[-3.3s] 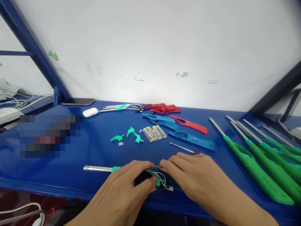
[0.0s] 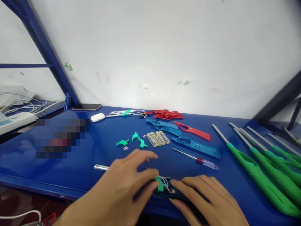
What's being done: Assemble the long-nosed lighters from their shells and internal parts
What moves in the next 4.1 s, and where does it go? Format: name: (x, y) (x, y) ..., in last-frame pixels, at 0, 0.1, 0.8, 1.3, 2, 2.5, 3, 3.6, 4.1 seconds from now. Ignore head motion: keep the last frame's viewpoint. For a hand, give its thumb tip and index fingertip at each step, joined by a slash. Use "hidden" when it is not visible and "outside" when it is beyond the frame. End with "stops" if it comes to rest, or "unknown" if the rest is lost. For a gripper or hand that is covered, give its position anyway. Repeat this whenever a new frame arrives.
clear fuel tank: hidden hidden hidden (150, 140) (151, 138) (154, 135) (152, 146) (143, 148) (143, 149)
small white plastic clip: (125, 149) (125, 149) (125, 149) (125, 149) (127, 141) (129, 135) (132, 134) (127, 138) (128, 139)
left hand: (152, 176)/(160, 175) (138, 148)/(143, 148) (125, 142)/(126, 142) (121, 142)/(126, 143) (124, 146)/(124, 152) (129, 135)/(133, 137) (131, 130)/(134, 135) (127, 135)/(127, 132) (127, 136)/(122, 134)
right hand: (177, 194)/(172, 183) (179, 194)/(173, 182) (179, 196)/(174, 183) (181, 194)/(176, 180) (151, 141)/(153, 139) (159, 137)/(158, 137) (153, 147)/(147, 153) (147, 155)/(133, 155) (148, 157)/(130, 161)

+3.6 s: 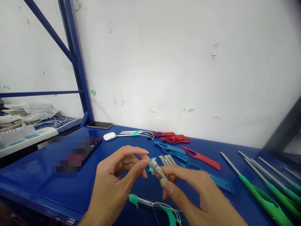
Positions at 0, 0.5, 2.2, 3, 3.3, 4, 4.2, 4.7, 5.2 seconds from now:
metal nozzle tube with green collar and wires: (132, 198) (132, 198) (132, 198) (132, 198) (122, 192) (132, 194) (132, 195) (134, 195) (134, 195)
clear fuel tank: (159, 171) (159, 172) (158, 179) (185, 172) (194, 176) (199, 208) (204, 203) (192, 204) (191, 207)
small white plastic clip: (148, 160) (150, 162) (148, 170) hidden hidden hidden hidden hidden hidden
left hand: (148, 158)/(148, 155) (149, 159)/(145, 156) (137, 169)/(122, 197) (156, 175)/(162, 174) (163, 198)/(170, 210) (172, 201)/(179, 212) (171, 199)/(175, 209) (173, 195)/(181, 206) (177, 197)/(181, 206)
right hand: (165, 178)/(152, 177) (166, 181)/(151, 183) (165, 189)/(149, 185) (187, 178)/(184, 181) (193, 182)/(189, 185) (183, 199)/(184, 212) (185, 200)/(195, 212) (190, 202)/(182, 205) (189, 206)/(180, 206)

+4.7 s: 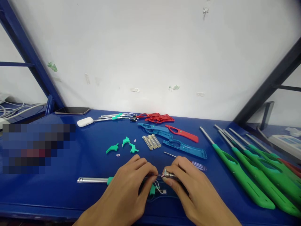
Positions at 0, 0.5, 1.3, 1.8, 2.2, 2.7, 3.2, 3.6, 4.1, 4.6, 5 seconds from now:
metal nozzle tube with green collar and wires: (108, 181) (108, 181) (108, 180) (108, 180) (108, 180) (108, 181) (108, 181) (107, 182) (107, 182) (106, 182) (85, 184)
left hand: (152, 173)/(159, 181) (156, 174)/(159, 181) (154, 173)/(159, 181) (154, 173)/(159, 181) (154, 174)/(159, 182) (154, 173)/(159, 183) (153, 170)/(159, 178) (154, 172)/(159, 182) (154, 174)/(159, 184) (149, 171)/(161, 172) (133, 181)/(140, 173)
right hand: (168, 175)/(161, 178) (166, 179)/(159, 180) (167, 180)/(158, 176) (167, 181)/(158, 175) (166, 182)/(158, 180) (165, 183)/(160, 185) (165, 180)/(159, 170) (165, 183)/(157, 175) (164, 182)/(158, 174) (166, 179)/(159, 168) (169, 181)/(162, 177)

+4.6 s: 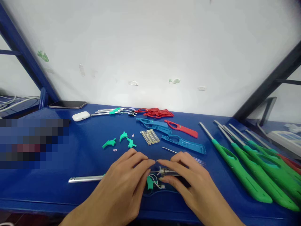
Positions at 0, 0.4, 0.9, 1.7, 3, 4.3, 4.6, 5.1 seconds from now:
metal nozzle tube with green collar and wires: (101, 178) (80, 180) (76, 179) (87, 174) (101, 177) (101, 180) stops
clear fuel tank: (169, 172) (172, 174) (172, 178) (172, 180) (172, 181) (172, 182) (175, 180) (175, 177)
left hand: (146, 167)/(159, 167) (131, 176)/(137, 169) (125, 175)/(133, 181) (134, 175)/(136, 183) (128, 180)/(152, 178) (142, 189)/(152, 172) (143, 185)/(153, 175) (142, 186)/(151, 179)
right hand: (164, 174)/(157, 163) (167, 176)/(160, 172) (171, 177)/(161, 176) (171, 183)/(163, 179) (175, 182)/(160, 177) (173, 188)/(161, 180) (165, 198)/(156, 182) (177, 181)/(167, 163)

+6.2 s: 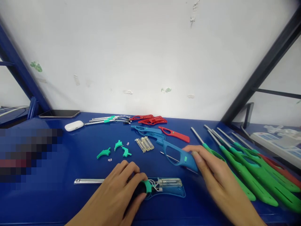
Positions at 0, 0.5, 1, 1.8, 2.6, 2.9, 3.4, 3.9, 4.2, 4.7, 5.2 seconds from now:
blue lighter shell half with green trigger: (159, 189) (159, 190) (159, 188) (157, 191) hidden hidden (159, 181) (162, 184) (162, 185) (164, 181) (162, 187)
metal nozzle tube with green collar and wires: (101, 181) (101, 181) (99, 183) (79, 182) (77, 183) (83, 178) (90, 173) (90, 173) (88, 175) (97, 169) (95, 180)
blue lighter cover shell half: (182, 158) (167, 172) (177, 167) (159, 184) (156, 186) (156, 188) (159, 188) (163, 189) (163, 191) (165, 188) (163, 193)
left hand: (137, 188)/(149, 178) (139, 188)/(149, 177) (140, 185)/(147, 179) (130, 180)/(137, 175) (129, 178)/(133, 184) (128, 175)/(130, 188) (119, 180)/(135, 177) (121, 181)/(140, 181) (133, 180)/(144, 182) (134, 181)/(148, 165) (142, 185)/(153, 185)
right hand: (193, 156)/(183, 151) (180, 175)/(166, 164) (177, 174)/(176, 158) (160, 191)/(152, 174) (155, 192)/(150, 176) (158, 189)/(150, 176) (160, 193)/(154, 178) (162, 198)/(155, 185) (161, 195)/(155, 185) (163, 188)/(162, 179) (160, 196)/(156, 183)

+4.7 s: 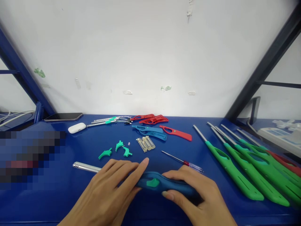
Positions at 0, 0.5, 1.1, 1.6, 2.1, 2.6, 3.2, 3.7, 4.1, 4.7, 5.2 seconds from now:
blue lighter shell half with green trigger: (165, 180) (162, 187) (163, 180) (166, 185) (164, 180) (158, 180) (155, 180) (148, 183) (142, 185) (135, 180) (133, 180)
metal nozzle tube with green collar and wires: (97, 169) (95, 181) (111, 175) (84, 181) (81, 173) (89, 175) (86, 181) (83, 174) (92, 172) (47, 220) (96, 200)
blue lighter cover shell half: (165, 188) (162, 193) (162, 185) (165, 192) (164, 190) (158, 188) (155, 188) (147, 185) (143, 179) hidden hidden
screwdriver with red and clear handle: (183, 161) (183, 161) (183, 161) (183, 161) (183, 161) (183, 161) (183, 161) (184, 163) (186, 162) (188, 166) (189, 166)
left hand: (133, 181)/(147, 165) (142, 185)/(152, 185) (122, 175)/(128, 168) (115, 190)/(137, 183) (124, 179)/(140, 172) (133, 190)/(140, 174) (132, 184)/(139, 181) (129, 182)/(134, 170) (125, 181)/(141, 174) (134, 158)/(139, 162) (141, 152)/(144, 150)
right hand: (164, 188)/(162, 179) (161, 196)/(156, 183) (168, 187)/(164, 178) unknown

